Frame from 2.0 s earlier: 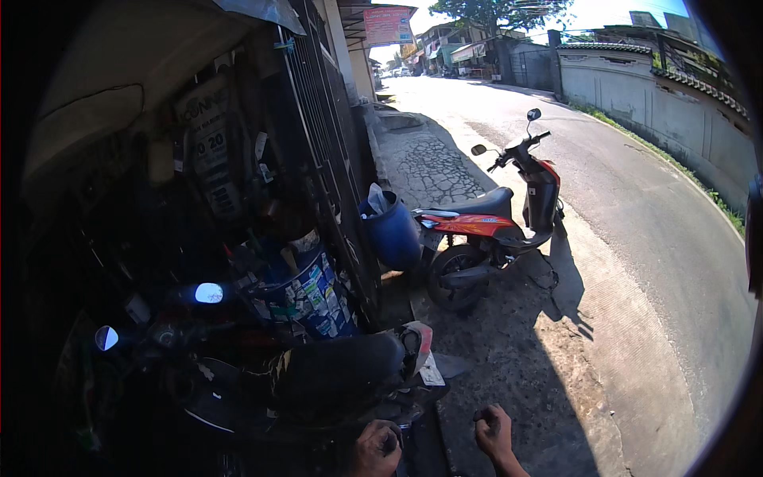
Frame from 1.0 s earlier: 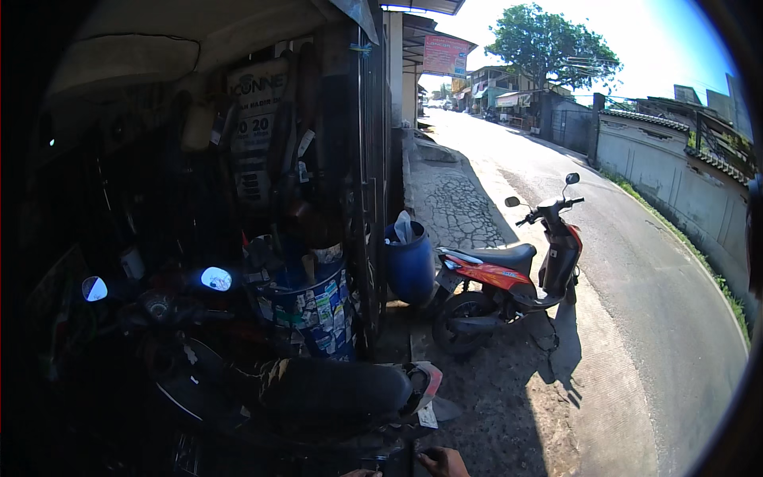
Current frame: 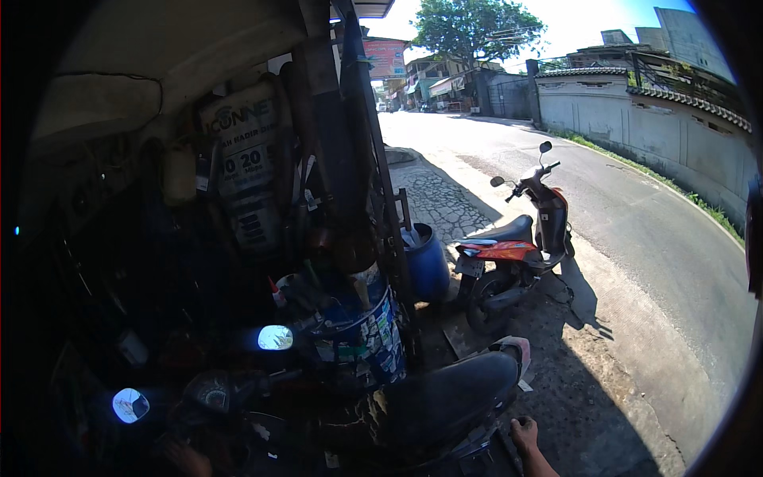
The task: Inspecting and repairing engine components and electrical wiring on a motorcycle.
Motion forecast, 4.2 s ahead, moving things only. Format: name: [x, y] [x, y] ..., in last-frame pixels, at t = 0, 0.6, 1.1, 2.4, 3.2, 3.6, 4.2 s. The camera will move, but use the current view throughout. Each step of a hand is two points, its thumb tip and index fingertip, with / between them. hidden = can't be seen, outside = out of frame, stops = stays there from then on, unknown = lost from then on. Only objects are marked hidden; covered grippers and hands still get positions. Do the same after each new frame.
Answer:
black motorcycle seat: [439, 403] [439, 403] [443, 394] [443, 392] [445, 357] [393, 352] [351, 346]
left hand: [198, 452]/[176, 438] [191, 445]/[164, 430] [188, 450]/[163, 440] [187, 459]/[157, 451] [311, 437]/[286, 430] [408, 407]/[374, 372] [360, 395]/[331, 367]
right hand: [513, 420]/[515, 423] [522, 383]/[529, 381] [523, 375]/[520, 379] [516, 373]/[516, 382] [497, 343]/[491, 349] [421, 322]/[422, 325] [419, 378]/[425, 382]

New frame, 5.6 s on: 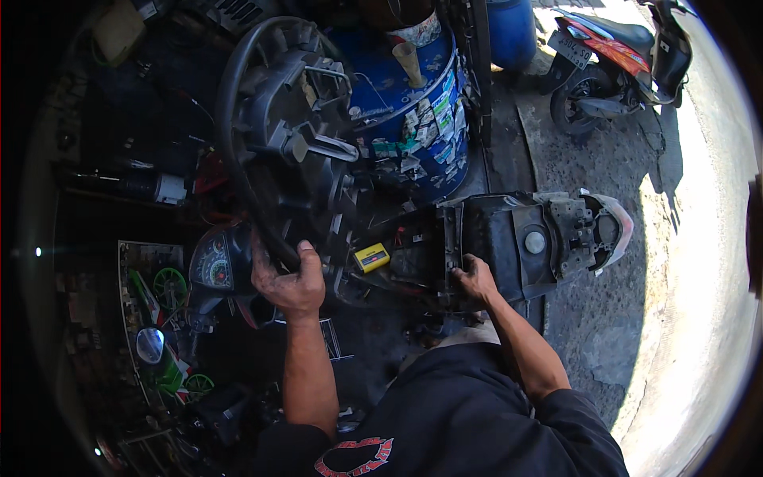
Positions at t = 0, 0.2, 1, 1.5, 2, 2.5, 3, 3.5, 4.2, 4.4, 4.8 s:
black motorcycle seat: [286, 149] [247, 178] [214, 211] [210, 220] [207, 225] [208, 225] [198, 253] [204, 269] [359, 220] [401, 305] [456, 269]
yellow battery charger: [372, 256] [372, 256] [372, 256] [372, 256] [372, 256] [372, 256] [373, 259] [345, 302] [373, 440] [482, 415] [512, 440]
left hand: [304, 245]/[263, 212] [266, 266]/[237, 245] [229, 292]/[213, 278] [222, 300]/[210, 285] [220, 302]/[209, 289] [203, 298]/[199, 294] [181, 320]/[182, 319] [199, 335]/[182, 332] [360, 331]/[296, 282] [499, 322]/[468, 274] [572, 287]/[579, 261]
right hand: [456, 269]/[464, 259] [459, 276]/[466, 265] [464, 283]/[471, 271] [464, 284]/[469, 274] [465, 285]/[467, 276] [467, 287]/[471, 275] [386, 274]/[381, 256] [359, 321]/[342, 280] [398, 470]/[356, 378] [509, 429]/[523, 344] [522, 459]/[578, 386]

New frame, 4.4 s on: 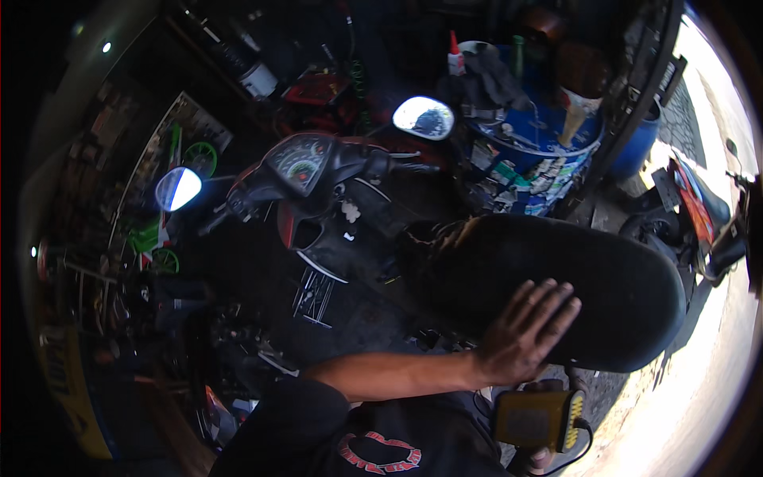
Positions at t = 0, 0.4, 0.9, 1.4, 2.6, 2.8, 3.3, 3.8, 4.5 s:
black motorcycle seat: [548, 290] [507, 302] [459, 301] [459, 301] hidden hidden hidden hidden hidden
yellow battery charger: [536, 419] [492, 460] [338, 457] [194, 350] [178, 155] [178, 135] [182, 99] [187, 81] [191, 33]
left hand: [556, 352]/[569, 298] [580, 366]/[597, 347] [491, 346]/[495, 333] [277, 355]/[278, 357] [168, 141]/[167, 139] [169, 119]/[171, 118] [176, 85]/[177, 85] [189, 73]/[191, 73] [201, 52]/[204, 53]
right hand: [537, 443]/[564, 378] outside/[580, 434] [386, 458]/[437, 389] [231, 372]/[242, 318] [187, 171]/[196, 150] [183, 146]/[192, 128] [189, 101]/[192, 100] [192, 87]/[195, 81] [177, 28]/[181, 25]

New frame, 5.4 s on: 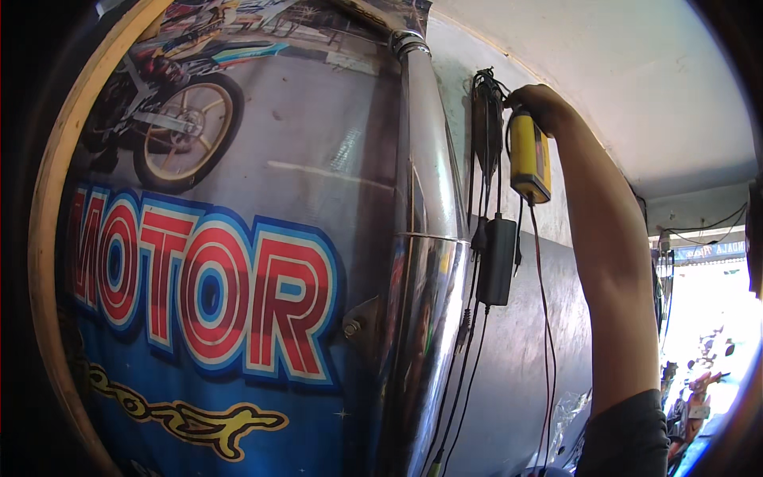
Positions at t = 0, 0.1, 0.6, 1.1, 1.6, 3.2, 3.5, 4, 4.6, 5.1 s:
yellow battery charger: [529, 159] [540, 169] [516, 189] [532, 203] hidden hidden hidden hidden hidden hidden
right hand: [514, 103]/[513, 108] [514, 104]/[514, 110] [511, 112]/[511, 130] outside unknown

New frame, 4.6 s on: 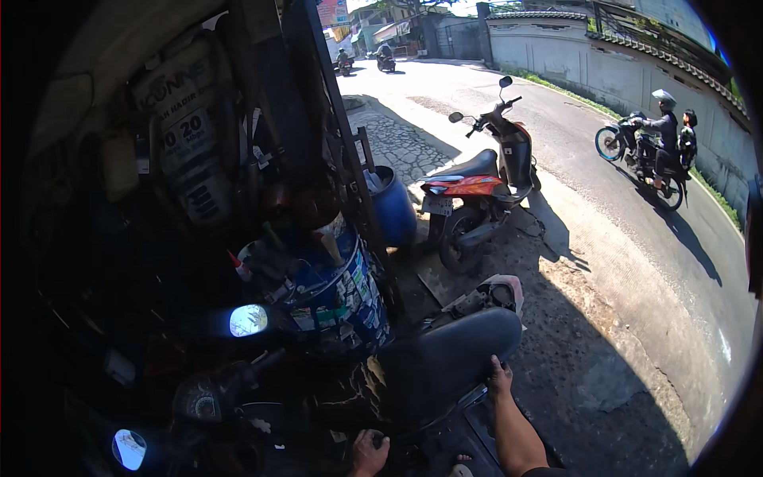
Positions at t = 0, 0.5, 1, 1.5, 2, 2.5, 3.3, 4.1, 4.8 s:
black motorcycle seat: [429, 367] [437, 357] [427, 320] [322, 286] [391, 278] [390, 284] [379, 286] [375, 284] [360, 307]
black plastic storage tub: hidden hidden hidden [376, 395] [370, 358] [374, 347] [364, 352] stops
left hand: [388, 439]/[382, 436] [405, 403]/[400, 398] [443, 383]/[409, 341] [336, 350]/[306, 311] [377, 302]/[369, 278] [372, 295]/[368, 276] [359, 304]/[344, 290] [352, 309]/[329, 302] outside/[331, 474]
right hand: [493, 356]/[493, 354] [496, 354]/[495, 352] [445, 340]/[449, 338] [406, 395]/[420, 394] [364, 347]/[377, 355] [358, 354]/[365, 343] [468, 387]/[470, 385] [485, 405]/[489, 403] [505, 459]/[508, 455]

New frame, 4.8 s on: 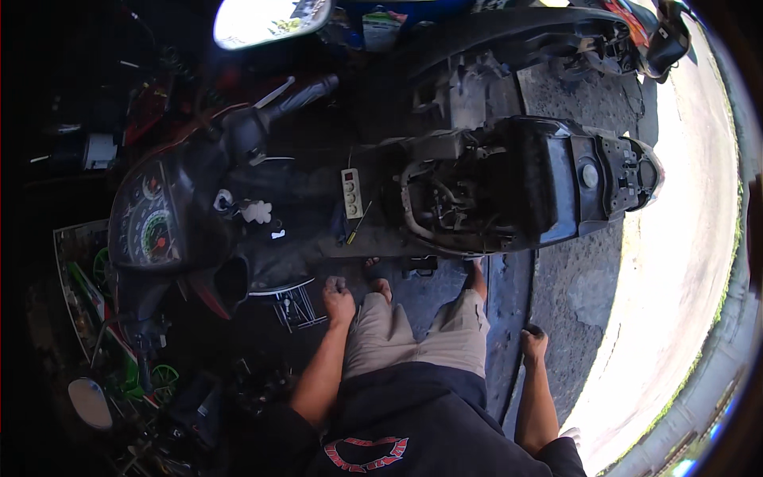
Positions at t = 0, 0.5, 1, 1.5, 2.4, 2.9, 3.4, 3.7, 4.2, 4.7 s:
blue rag: [339, 224] [339, 224] [339, 224] [339, 224] [339, 224] [339, 224] [348, 213] [335, 213] [397, 230] [400, 236]
left hand: [342, 289]/[341, 281] [312, 316]/[312, 324] [339, 333]/[334, 337] [431, 353]/[428, 349] [428, 285]/[426, 284] [375, 271]/[375, 266] [347, 226]/[342, 218] [338, 225]/[333, 222] [371, 249]/[366, 243] [385, 259]/[376, 233]
right hand: [523, 333]/[525, 328] [284, 230]/[296, 212] [285, 208]/[283, 188] [444, 302]/[446, 298] [437, 302]/[441, 290] [469, 307]/[473, 306] [444, 295]/[447, 289] [537, 282]/[540, 274] [390, 269]/[379, 257] [395, 261]/[370, 263]

